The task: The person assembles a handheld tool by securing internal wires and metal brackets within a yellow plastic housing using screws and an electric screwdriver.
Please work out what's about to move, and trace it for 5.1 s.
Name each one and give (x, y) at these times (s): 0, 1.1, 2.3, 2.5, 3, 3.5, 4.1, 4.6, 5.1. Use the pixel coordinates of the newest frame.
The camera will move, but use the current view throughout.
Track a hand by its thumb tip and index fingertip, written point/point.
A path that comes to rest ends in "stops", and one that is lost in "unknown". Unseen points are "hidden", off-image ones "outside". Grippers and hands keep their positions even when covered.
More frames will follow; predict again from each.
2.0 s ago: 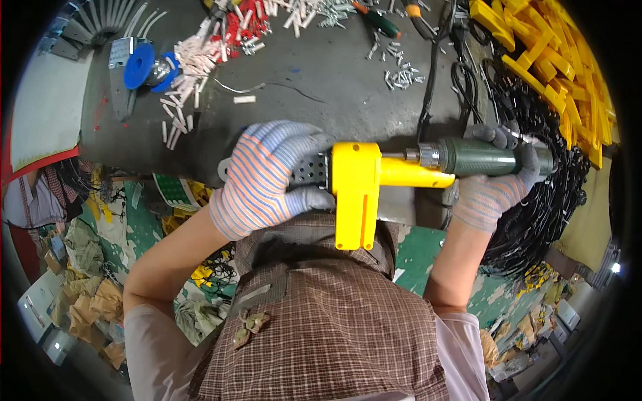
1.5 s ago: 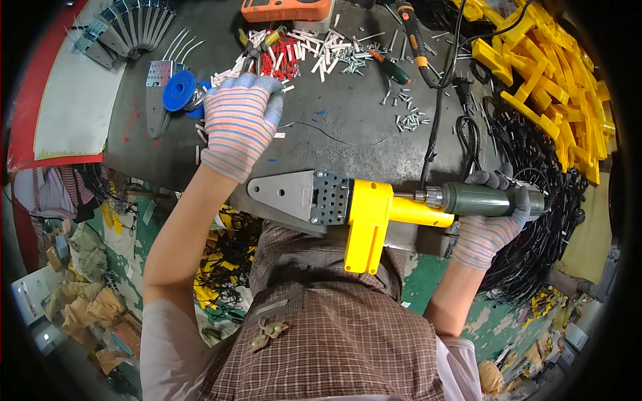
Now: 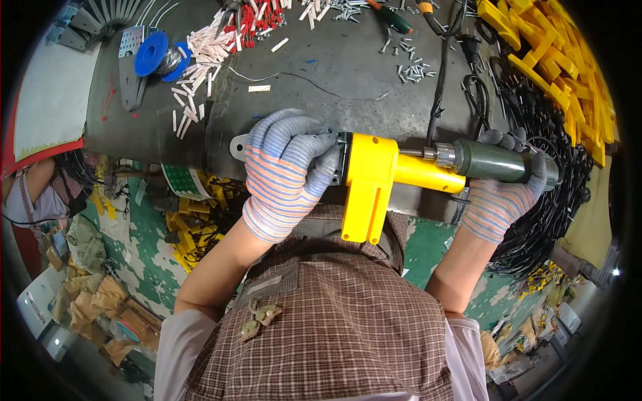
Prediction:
green electric screwdriver: (492, 163) (493, 172) (480, 205) (480, 201) (481, 198) (481, 198) (481, 191) (483, 182) (483, 184)
left hand: (332, 154)/(326, 140) (333, 148)/(337, 132) (338, 186)/(339, 166) (315, 150)/(321, 123) (261, 45)/(252, 38) (253, 41)/(247, 33) (276, 43)/(276, 39) (283, 40)/(269, 31) (303, 152)/(294, 147)
right hand: (540, 154)/(521, 139) (542, 174)/(531, 152) (527, 203)/(519, 177) (529, 201)/(520, 173) (530, 199)/(520, 170) (530, 197)/(519, 171) (525, 190)/(518, 169) (529, 184)/(519, 168) (530, 191)/(521, 178)

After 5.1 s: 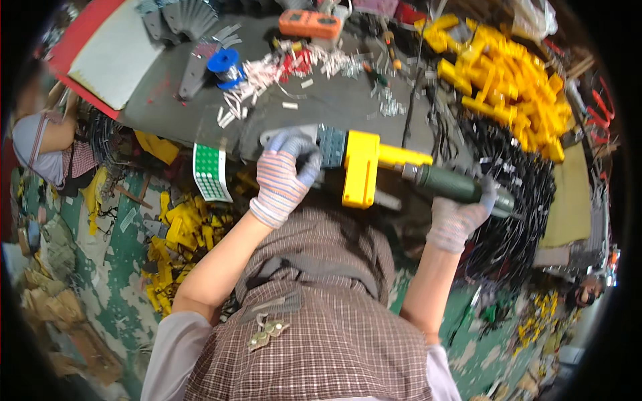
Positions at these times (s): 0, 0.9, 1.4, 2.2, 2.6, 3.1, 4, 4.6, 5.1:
green electric screwdriver: (451, 185) (450, 183) (450, 180) (482, 173) (462, 146) hidden hidden hidden hidden
yellow corded welding tool: (361, 156) (360, 165) (361, 170) (352, 172) (267, 159) (325, 174) (277, 132) (273, 130) (252, 117)
green dot sticker sheet: (210, 172) (210, 172) (210, 172) (210, 172) (210, 172) (210, 172) (210, 172) (210, 172) (220, 191)
left hand: (315, 155)/(310, 148) (329, 171)/(327, 164) (333, 172)/(331, 160) (320, 183)/(336, 138) (255, 171)/(251, 119) (310, 185)/(297, 126) (278, 172)/(263, 157) (232, 185)/(223, 177) (193, 182)/(204, 181)
right hand: (490, 176)/(481, 172) (492, 182)/(480, 173) (495, 181)/(482, 171) (507, 158)/(495, 154) (457, 170)/(475, 154) (427, 104)/(429, 91) (340, 9)/(347, 8) (328, 15)/(339, 10) (325, 19)/(332, 7)

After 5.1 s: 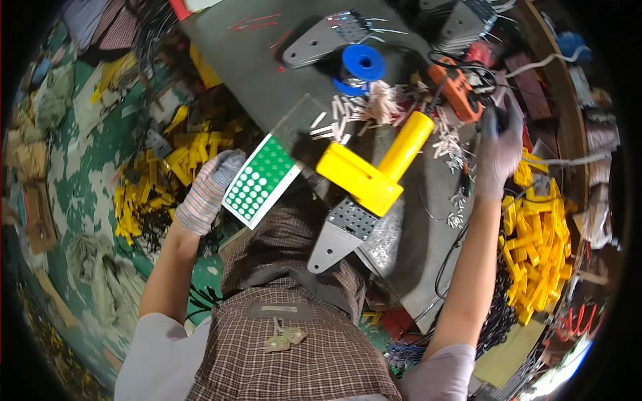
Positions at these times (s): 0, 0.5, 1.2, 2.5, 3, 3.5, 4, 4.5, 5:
yellow corded welding tool: (370, 185) (370, 185) (370, 185) (409, 140) (413, 196) (226, 172) hidden hidden hidden
green dot sticker sheet: (260, 180) (267, 181) (269, 172) (272, 160) stops
left hand: (238, 157)/(247, 156) (263, 206)/(277, 191) (273, 202)/(279, 185) (433, 55)/(428, 25) (468, 1)/(472, 11) (47, 70)/(51, 77) (110, 180)/(116, 179) (191, 109)/(186, 101) (333, 35)/(318, 16)
right hand: (481, 107)/(493, 98) (288, 204)/(299, 187) (290, 199)/(297, 183) (424, 239)/(423, 229) (491, 237)/(491, 228) (501, 169)/(504, 161) (514, 198)/(519, 190) (493, 239)/(499, 229) (430, 278)/(438, 273)

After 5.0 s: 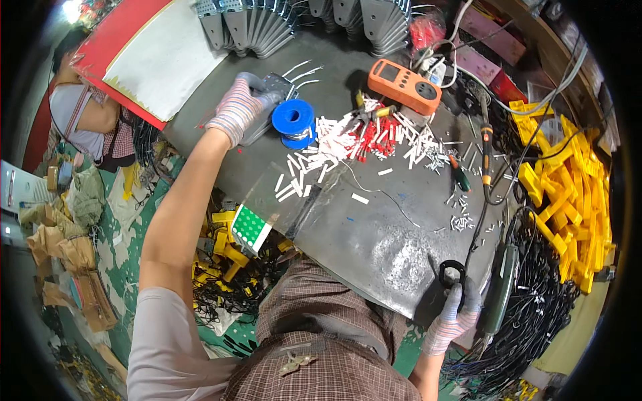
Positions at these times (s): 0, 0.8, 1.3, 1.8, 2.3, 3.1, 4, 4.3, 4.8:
gray metal heating plate with wires: (264, 102) (386, 269) (377, 270) (381, 273) (387, 267) (383, 267) (431, 283) stops
black plastic ring: (452, 274) (450, 274) (444, 279) (408, 284) (416, 282) (409, 276) (425, 283) (431, 285) (431, 285)
yellow plastic housing: hidden (531, 182) (531, 182) (531, 182) (531, 182) (531, 182) (485, 258) (426, 243) (437, 232)
left hand: (275, 98)/(258, 87) (396, 263)/(405, 250) (415, 287)/(420, 272) (394, 297)/(414, 251) (399, 298)/(422, 255) (389, 297)/(417, 255) (443, 322)/(448, 250) (382, 281)/(378, 230) (409, 269)/(416, 228)
right hand: (455, 289)/(464, 280) (452, 291)/(461, 282) (445, 295)/(454, 287) (404, 297)/(414, 286) (407, 297)/(418, 282) (512, 189)/(516, 175) (448, 315)/(452, 292) (507, 216)/(511, 210) (518, 230)/(520, 228)

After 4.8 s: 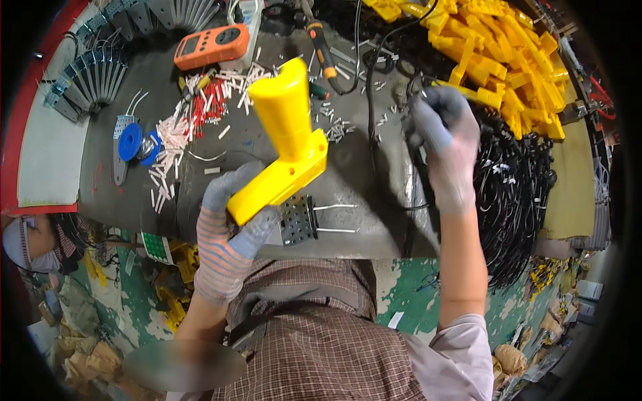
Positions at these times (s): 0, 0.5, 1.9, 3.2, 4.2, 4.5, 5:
green electric screwdriver: (426, 180) (426, 180) (426, 180) (426, 180) (426, 180) (434, 169) (488, 229)
yellow plastic housing: (294, 160) (336, 173) (334, 179) (352, 203) (332, 202) stops
long metal screws: (422, 95) hidden (347, 195) (321, 205) hidden hidden hidden
left hand: (275, 215)/(253, 171) (305, 226)/(299, 187) (312, 232)/(296, 191) (326, 246)/(309, 187) (316, 242)/(304, 195) (318, 243)/(307, 196) (324, 239)/(313, 192)
right hand: (409, 106)/(413, 103) (380, 187)/(394, 170) (365, 211)/(370, 194) (365, 226)/(370, 194) (425, 213)/(432, 190) (439, 204)/(457, 161) (545, 224)/(528, 176)

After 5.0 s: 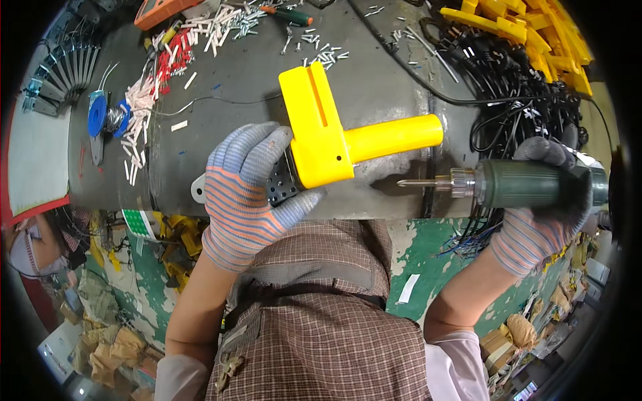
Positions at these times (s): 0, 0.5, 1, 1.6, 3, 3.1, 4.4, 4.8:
green electric screwdriver: (522, 184) (483, 158) (481, 155) (473, 154) (473, 168) (472, 169) (471, 170) (470, 174)
gray metal heating plate with wires: (266, 183) (259, 190) (260, 191) (265, 188) (255, 176) (255, 176) (251, 164) (249, 164)
black plastic ring: (294, 170) (287, 179) (292, 178) (298, 177) (307, 167) (307, 167) (302, 161) (301, 163)
yellow plastic housing: (323, 145) (316, 155) (321, 154) (330, 154) (344, 158) (344, 158) (340, 151) (338, 153)
left hand: (315, 196)/(292, 135) (307, 202)/(282, 143) (306, 199)/(286, 136) (311, 205)/(289, 139) (181, 83)/(178, 73) (181, 84)/(178, 74) (281, 199)/(268, 189) (277, 197)/(269, 189)
right hand: (590, 186)/(566, 122) (550, 152)/(525, 116) (549, 144)/(521, 107) (538, 137)/(511, 109) (536, 153)/(507, 113) (536, 153)/(508, 113) (543, 153)/(513, 121) (546, 166)/(524, 140)

